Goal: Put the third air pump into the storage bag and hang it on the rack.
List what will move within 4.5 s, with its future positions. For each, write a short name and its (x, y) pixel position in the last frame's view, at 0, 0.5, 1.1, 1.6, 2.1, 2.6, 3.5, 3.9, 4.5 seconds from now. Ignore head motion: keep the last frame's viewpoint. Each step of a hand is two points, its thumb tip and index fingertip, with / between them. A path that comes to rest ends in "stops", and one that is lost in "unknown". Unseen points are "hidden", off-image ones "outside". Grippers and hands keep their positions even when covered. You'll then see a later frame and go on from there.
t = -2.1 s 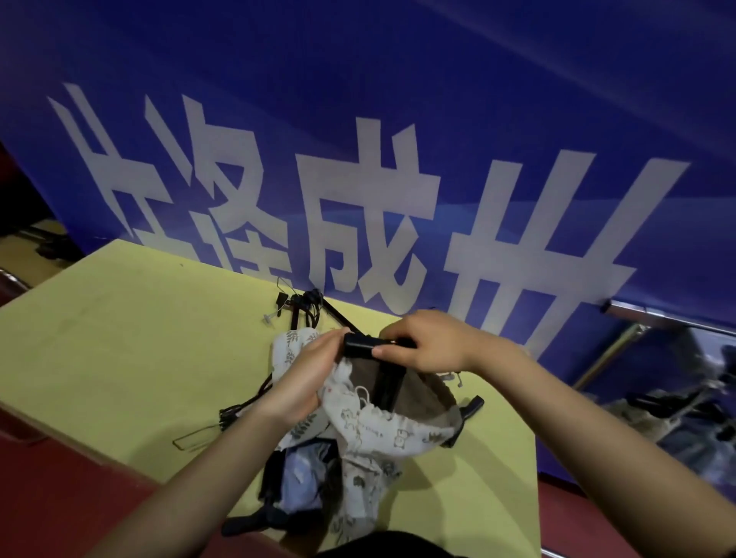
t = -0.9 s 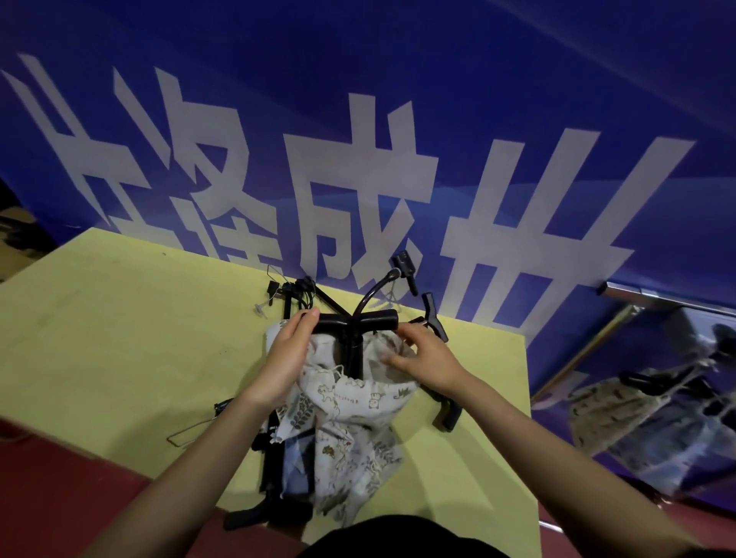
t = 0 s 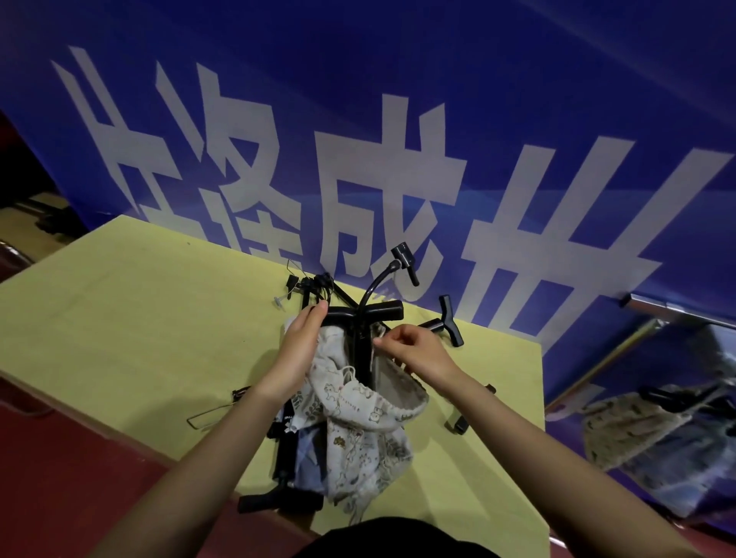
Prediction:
small black air pump with hose: (362, 343) (364, 348) (388, 350) (390, 349) (400, 352) (410, 347) (406, 331) (396, 340) (401, 367)
cream drawstring bag with cartoon print: (366, 426) (366, 424) (375, 419) (380, 425) (382, 431) (385, 428) (381, 408) (384, 409) (397, 438)
left hand: (323, 298)/(323, 295) (333, 310)/(340, 314) (359, 315)/(367, 321) (363, 309)/(363, 292) (380, 376)/(371, 357) (368, 369)/(377, 354) (351, 321)/(349, 327) (346, 303)/(342, 309) (371, 314)/(374, 328)
right hand: (375, 338)/(384, 348) (411, 318)/(413, 323) (412, 298)/(413, 290) (400, 326)/(405, 334) (417, 329)/(420, 339) (429, 327)/(431, 340) (420, 324)/(426, 326) (411, 339)/(383, 325) (411, 366)/(421, 377)

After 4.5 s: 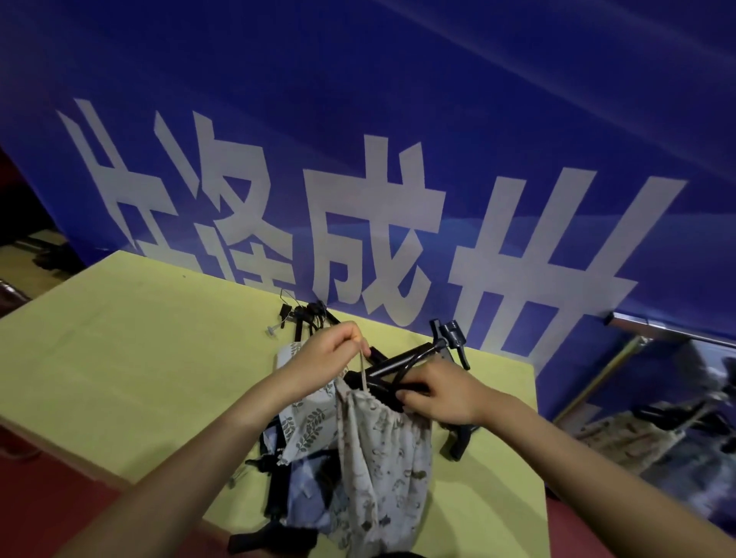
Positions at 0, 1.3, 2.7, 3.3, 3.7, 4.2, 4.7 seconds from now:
small black air pump with hose: (388, 394) (400, 370) (404, 393) (512, 393) (688, 425) outside outside
cream drawstring bag with cartoon print: (385, 466) (402, 454) (396, 466) (483, 472) (680, 452) outside outside
left hand: (357, 341)/(359, 355) (395, 370)/(391, 373) (404, 346)/(364, 371) (516, 304)/(504, 347) (683, 372)/(718, 394) outside outside
right hand: (397, 392)/(408, 403) (470, 388)/(461, 388) (423, 373)/(418, 355) (535, 380)/(518, 381) outside/(730, 418) outside outside

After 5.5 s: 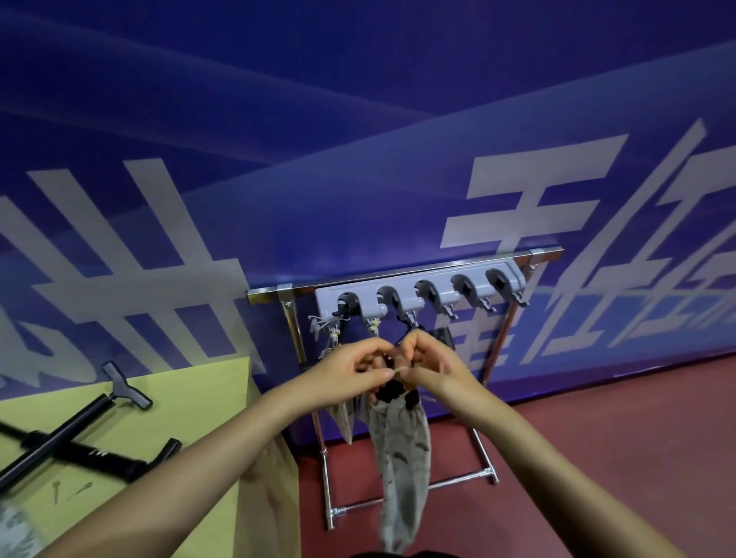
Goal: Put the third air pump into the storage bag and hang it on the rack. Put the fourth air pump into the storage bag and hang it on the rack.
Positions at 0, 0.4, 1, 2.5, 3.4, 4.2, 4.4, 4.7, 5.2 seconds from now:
small black air pump with hose: (394, 391) (445, 390) (465, 362) (429, 355) (429, 355) hidden hidden hidden hidden
cream drawstring bag with cartoon print: (401, 460) (444, 449) (474, 417) (448, 373) (434, 398) stops
left hand: (393, 371)/(401, 357) (442, 381)/(437, 377) (465, 349)/(461, 355) (373, 319)/(388, 313) outside outside outside outside outside
right hand: (401, 373)/(410, 362) (452, 366)/(455, 356) (478, 342)/(472, 337) (459, 324)/(454, 326) (80, 492)/(60, 519) outside outside outside outside

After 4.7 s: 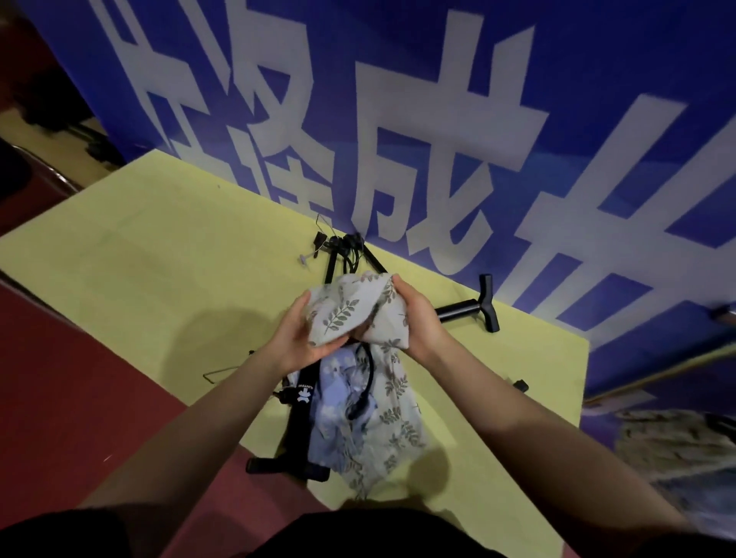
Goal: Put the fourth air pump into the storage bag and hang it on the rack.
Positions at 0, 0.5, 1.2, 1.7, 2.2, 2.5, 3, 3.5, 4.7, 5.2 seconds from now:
white drawstring bag with leaf print: (357, 311) (412, 417) (416, 463) (429, 432) (443, 391) (425, 402) (389, 398) (375, 352) (386, 341) (400, 348)
left hand: (314, 292)/(343, 307) (403, 318)/(414, 335) (386, 380)/(389, 386) (425, 349)/(436, 349) (437, 282)/(451, 290) (429, 317)/(435, 320) (395, 341)/(398, 339) (341, 262)/(369, 272) (369, 284)/(363, 305) (385, 311)/(392, 323)
right hand: (390, 280)/(366, 287) (423, 364)/(411, 387) (427, 438)/(431, 452) (461, 383)/(450, 392) (468, 352)/(475, 360) (432, 362)/(422, 362) (398, 335)/(380, 333) (437, 302)/(438, 308) (447, 369)/(446, 358) (446, 378)/(444, 377)

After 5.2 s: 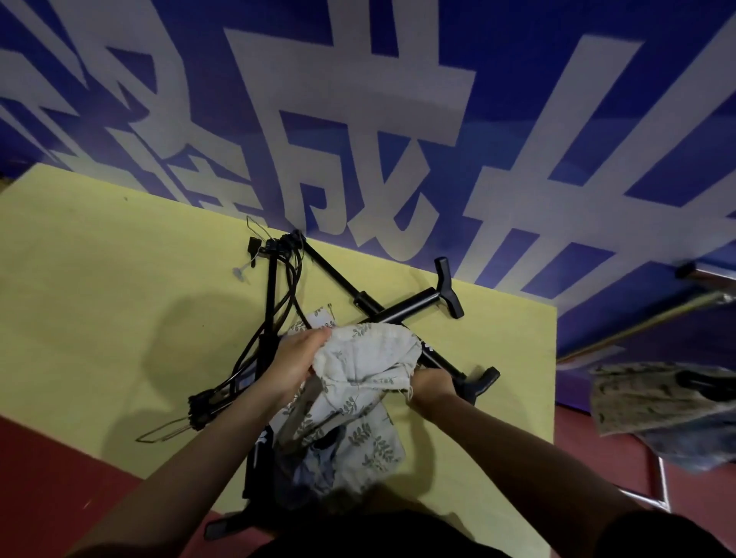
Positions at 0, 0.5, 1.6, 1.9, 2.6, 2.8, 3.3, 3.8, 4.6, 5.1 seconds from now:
white drawstring bag with leaf print: (354, 368) (365, 375) (325, 440) (343, 442) (409, 435) (431, 432) (425, 445) stops
long black air pump with wire foot: (385, 316) (385, 316) (385, 316) (385, 316) (385, 316) (385, 316) (334, 349) (332, 342) (341, 362) (375, 353)
left hand: (329, 332)/(341, 342) (334, 367)/(341, 371) (259, 485)/(261, 491) (291, 469)/(282, 486) (387, 422)/(405, 431) (410, 400)/(436, 410) (350, 362)/(342, 350) (352, 345)/(341, 349) (377, 384)/(351, 376) (331, 331)/(326, 319)
right hand: (414, 380)/(412, 377) (448, 386)/(436, 397) (358, 453)/(376, 486) (380, 465)/(389, 482) (440, 424)/(472, 459) (457, 404)/(493, 445) (481, 381)/(480, 400) (448, 306)/(452, 299) (512, 333)/(522, 359) (542, 399)/(543, 416)

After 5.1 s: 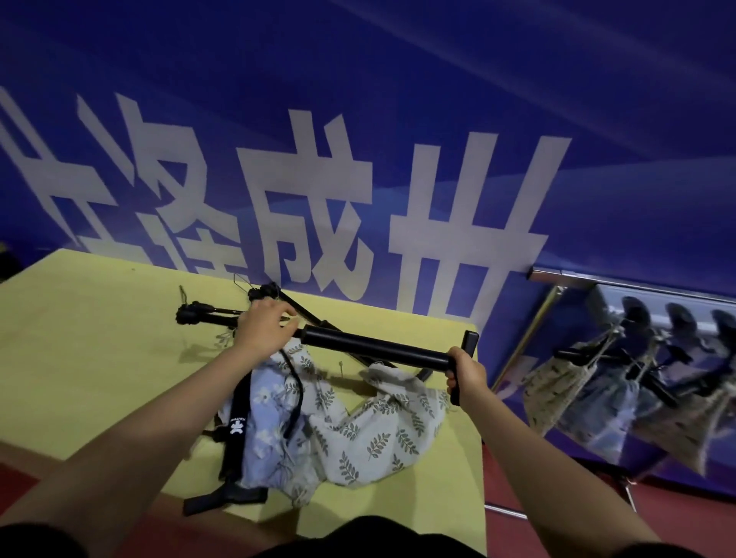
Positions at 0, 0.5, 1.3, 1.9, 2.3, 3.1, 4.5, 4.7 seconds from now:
long black air pump with wire foot: (328, 338) (325, 345) (335, 347) (330, 324) (338, 327) (333, 314) (313, 356) (309, 365)
left hand: (294, 314)/(291, 312) (208, 284)/(171, 275) (201, 284)/(208, 304) (228, 246)/(227, 223) (264, 263)/(251, 249) (262, 294)/(262, 299) (304, 328)/(286, 347) (325, 329)/(326, 348)
right hand: (447, 358)/(447, 368) (444, 381)/(448, 392) (456, 382)/(456, 393) (415, 369)/(415, 379) (410, 361)/(411, 370) (411, 303)/(412, 316) (418, 281)/(386, 317) (402, 286)/(389, 308)

